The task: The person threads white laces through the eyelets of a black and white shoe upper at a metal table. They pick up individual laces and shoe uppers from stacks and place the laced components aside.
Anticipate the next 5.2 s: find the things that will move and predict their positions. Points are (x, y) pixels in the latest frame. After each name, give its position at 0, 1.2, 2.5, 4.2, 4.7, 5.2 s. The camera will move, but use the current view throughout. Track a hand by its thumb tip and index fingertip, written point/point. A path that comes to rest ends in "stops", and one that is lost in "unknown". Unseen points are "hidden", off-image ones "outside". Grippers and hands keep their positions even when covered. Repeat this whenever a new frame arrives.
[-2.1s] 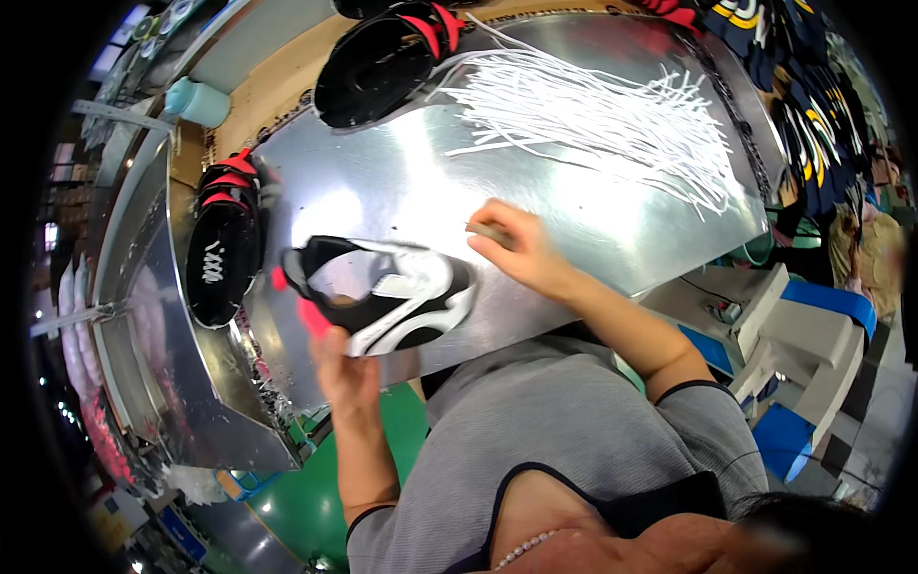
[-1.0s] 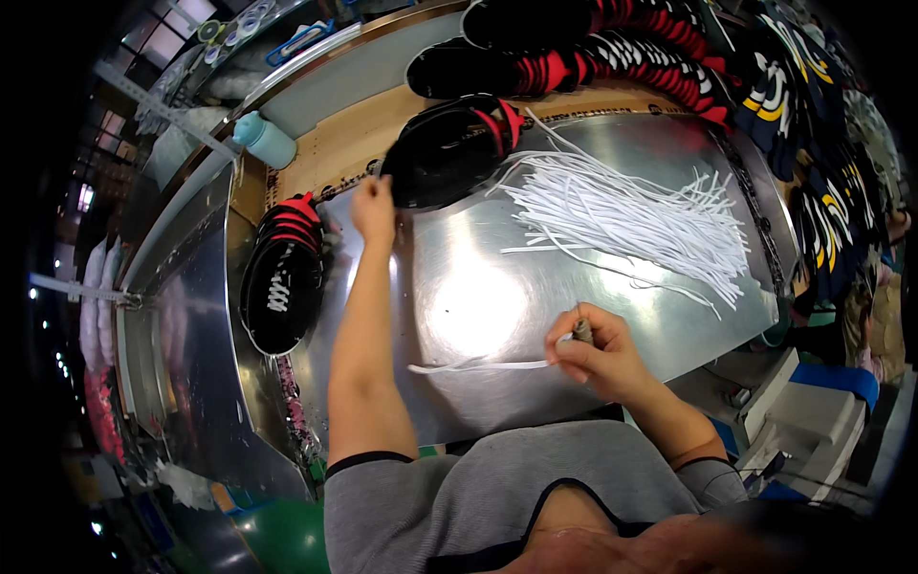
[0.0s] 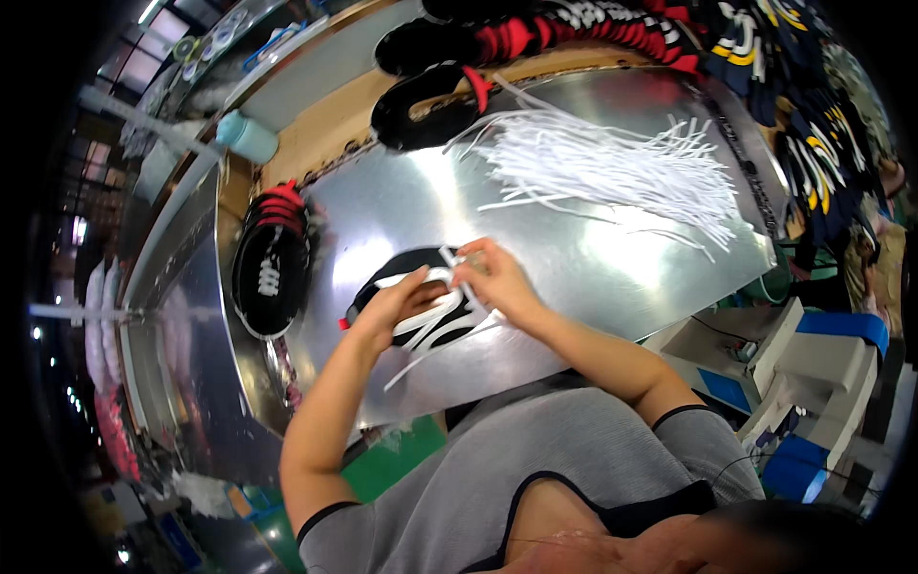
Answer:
black and white shoe upper: (423, 298) (428, 301) (415, 306) (474, 285) stops
white shoelace: (442, 319) (492, 318) (488, 313) (490, 292) (494, 284) (484, 273)
small lacing awl: (473, 261) (500, 291) (573, 270) (503, 263) (514, 250) (507, 246)
left hand: (422, 265)/(441, 281) (457, 295)/(459, 283) (452, 305)/(459, 292) (477, 300)/(471, 292) (472, 309)/(466, 289) (488, 293)/(472, 301)
right hand: (458, 272)/(461, 256) (486, 296)/(487, 292) (541, 292)/(545, 255) (478, 274)/(474, 267) (495, 273)/(479, 261) (494, 246)/(496, 233)

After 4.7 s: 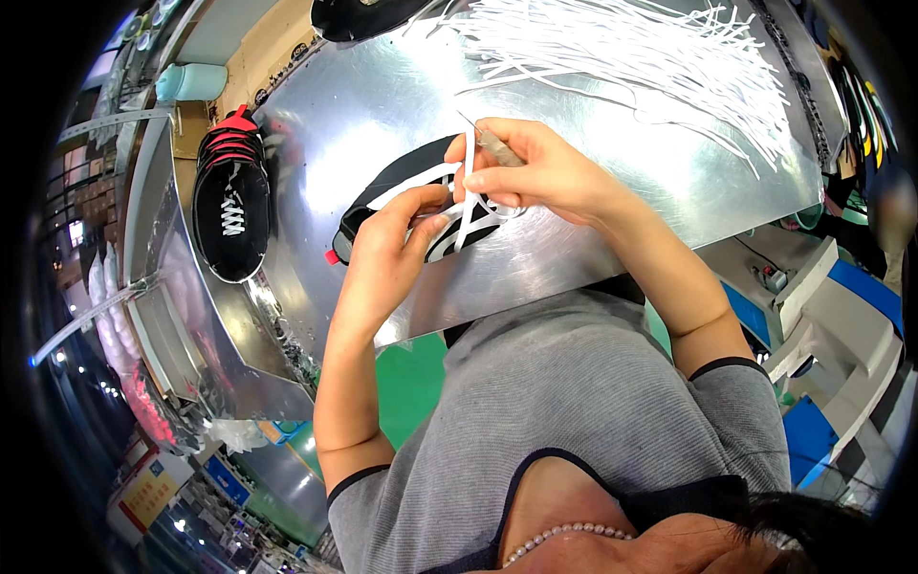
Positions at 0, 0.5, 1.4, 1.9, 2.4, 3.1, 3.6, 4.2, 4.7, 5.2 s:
black and white shoe upper: (419, 201) (428, 198) (435, 193) (430, 201) (427, 220) (419, 236) (333, 268) (354, 340) hidden (848, 81)
white shoelace: (469, 194) (464, 175) (462, 167) (464, 161) (483, 148) (492, 164) (448, 242) (428, 325) (758, 78) (806, 33)
small lacing awl: (495, 146) (491, 139) (502, 206) hidden hidden hidden (560, 222) hidden hidden hidden
left hand: (449, 222)/(443, 197) (471, 199)/(454, 208) (471, 186)/(447, 205) (463, 210)/(462, 184) (463, 216)/(466, 197) (472, 238)/(483, 209) (398, 235)/(406, 231) (425, 264)/(427, 283) (427, 215)/(449, 202) (443, 181)/(450, 162)
right hand: (468, 180)/(449, 163) (471, 141)/(476, 123) (496, 205)/(505, 200) (481, 199)/(493, 184) (485, 211)/(481, 189) (496, 235)/(497, 216) (575, 231)/(556, 208) (546, 340)/(547, 344) (823, 105)/(815, 108) (849, 103)/(848, 112)

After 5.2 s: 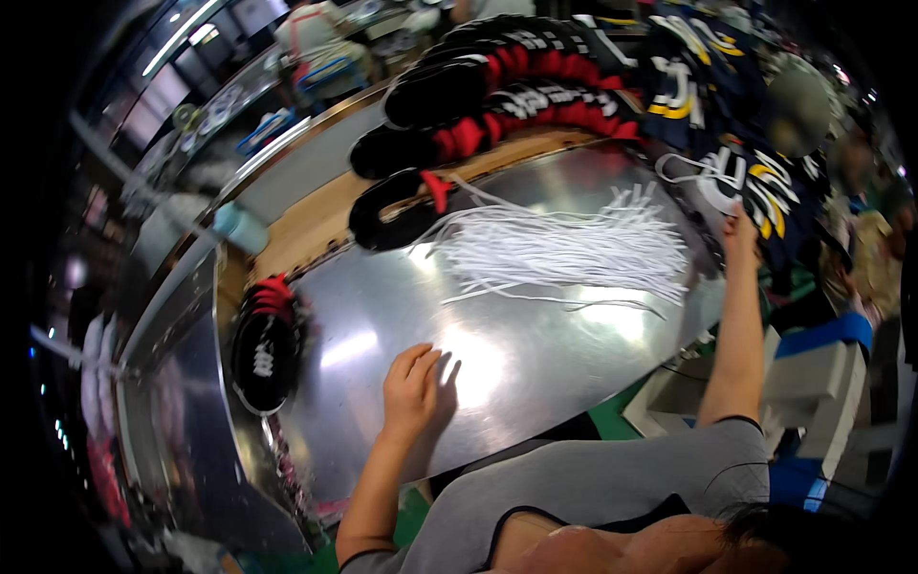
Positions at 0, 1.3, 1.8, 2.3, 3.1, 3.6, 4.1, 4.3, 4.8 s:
black and white shoe upper: (724, 184) hidden (708, 202) stops
black and white shoe upper: (400, 210) (396, 389) (405, 413) (416, 381) (413, 392) (426, 409) (423, 379) (410, 390) (413, 378)
white shoelace: (686, 168) (677, 202) stops
white shoelace: hidden (530, 211) (472, 454) (454, 432) (464, 426) (473, 429) (468, 425) (464, 423) (452, 416)
small lacing awl: hidden hidden (444, 370) (457, 378) (462, 383) (471, 356) (478, 331) (495, 341) (467, 412)
left hand: (430, 368)/(436, 355) (402, 395)/(392, 386) (418, 399)/(419, 403) (414, 376)/(438, 371) (429, 388)/(436, 387) (444, 410)/(446, 401) (440, 397)/(438, 387) (433, 415)/(428, 404) (419, 383)/(418, 378)
right hand: (735, 201)/(736, 209) (629, 142)/(618, 130) (429, 377)/(430, 380) (438, 387)/(441, 391) (455, 386)/(456, 380) (457, 393)/(457, 383) (456, 352)/(461, 329) (475, 350)/(477, 344) (454, 431)/(465, 435)

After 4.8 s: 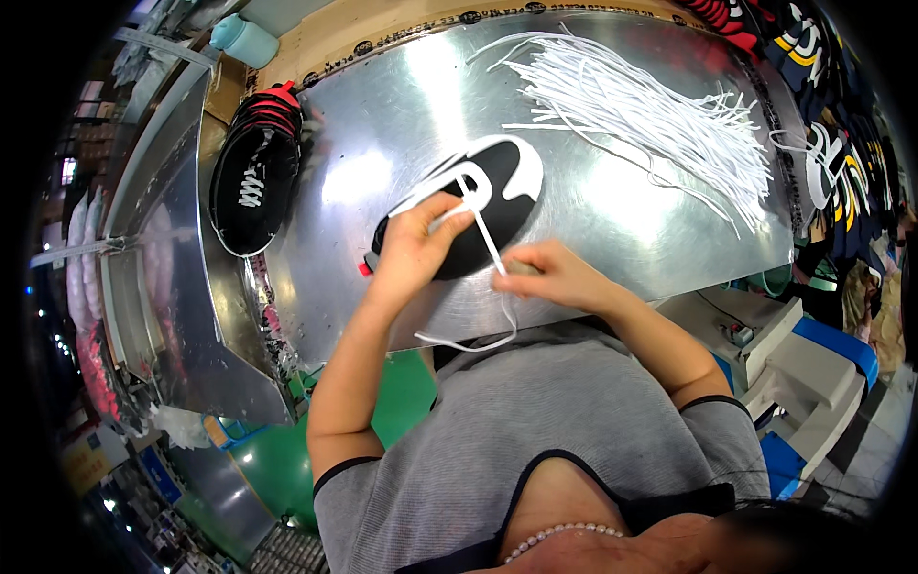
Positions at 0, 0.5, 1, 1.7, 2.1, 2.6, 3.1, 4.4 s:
black and white shoe upper: (456, 208) (465, 202) (457, 216) (463, 209) (469, 214) (469, 212) (484, 211) (496, 210)
white shoelace: (501, 268) (531, 270) (501, 225) (499, 191) (510, 211) (517, 254) (519, 234) (556, 221)
small lacing awl: (521, 267) (608, 273) (518, 196) (516, 224) (522, 241) (568, 184) (575, 187) (612, 187)
left hand: (468, 215)/(466, 209) (481, 221)/(474, 209) (492, 216)/(479, 213) (491, 224)/(485, 214) (482, 236)/(482, 230) (466, 206)/(471, 201) (495, 196)/(499, 192) (477, 210)/(480, 201)
right hand: (499, 289)/(510, 295) (577, 282)/(575, 277) (492, 200)/(490, 193) (515, 226)/(526, 221) (523, 249)/(531, 232) (531, 200)/(545, 163) (546, 191)/(551, 177) (581, 189)/(590, 170)

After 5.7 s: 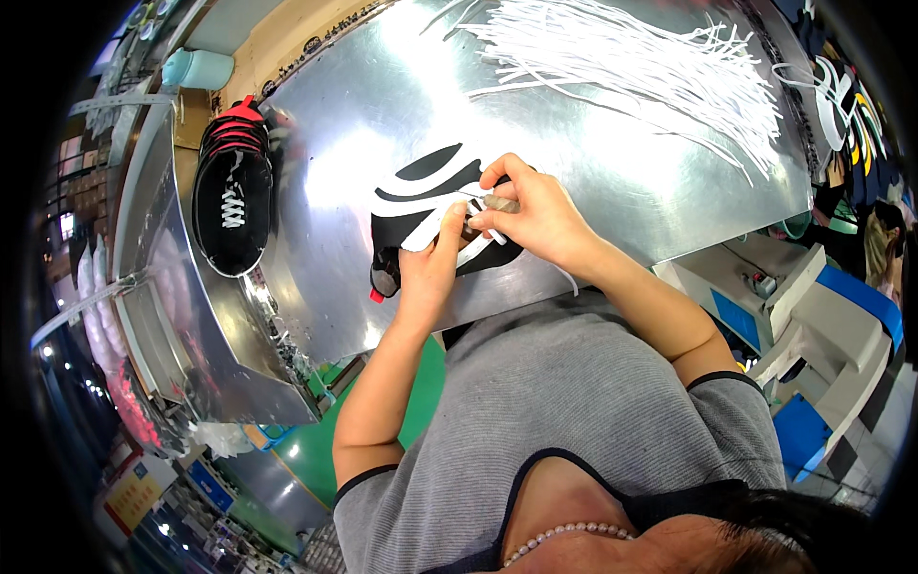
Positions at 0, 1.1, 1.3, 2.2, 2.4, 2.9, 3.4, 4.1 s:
white shoelace: (485, 230) (492, 244) (491, 235) (435, 210) (473, 211) (468, 198) (471, 197) (475, 222)
small lacing awl: (498, 204) hidden hidden (485, 141) (496, 146) (500, 232) (504, 231) (494, 215)
left hand: (461, 206)/(472, 204) (470, 227)/(474, 223) (470, 223)/(481, 232) (354, 271)/(343, 258) (459, 240)/(454, 231) (457, 229)/(443, 216) (461, 229)/(448, 218) (476, 244)/(467, 240)
right hand: (478, 220)/(489, 191) (484, 211)/(494, 207) (488, 207)/(499, 201) (476, 141)/(481, 127) (488, 159)/(490, 139) (497, 237)/(500, 229) (499, 233)/(502, 227) (487, 227)/(484, 212)

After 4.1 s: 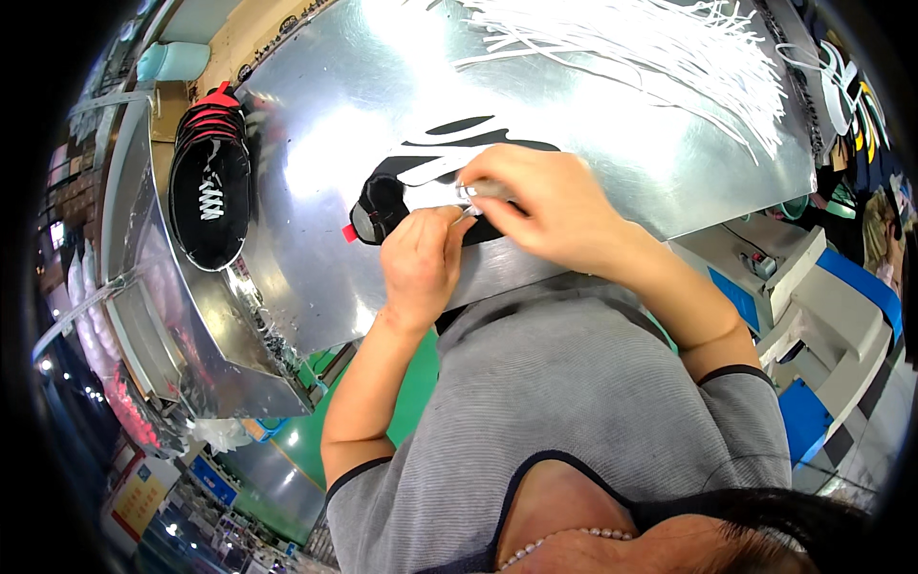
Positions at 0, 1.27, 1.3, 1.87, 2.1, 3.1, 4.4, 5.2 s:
black and white shoe upper: (445, 179) (446, 210) (447, 210) (452, 181) (458, 178) (454, 140) (450, 154) (438, 181)
white shoelace: (466, 198) (491, 227) (492, 228) (476, 188) (492, 181) (500, 161) (488, 142) (478, 210)
small lacing awl: (488, 189) (495, 198) (497, 200) (491, 165) (532, 182) (542, 182) (521, 186) hidden
left hand: (468, 221)/(459, 217) (455, 205)/(421, 176) (453, 205)/(419, 176) (442, 186)/(414, 152) (447, 174)/(423, 140) (480, 184)/(468, 170) (484, 185)/(463, 175) (467, 216)/(466, 212)
right hand: (480, 202)/(476, 187) (491, 203)/(492, 192) (491, 205)/(493, 193) (487, 175)/(497, 161) (518, 199)/(530, 178) (509, 208)/(517, 213) (511, 188)/(521, 187) (493, 202)/(479, 186)

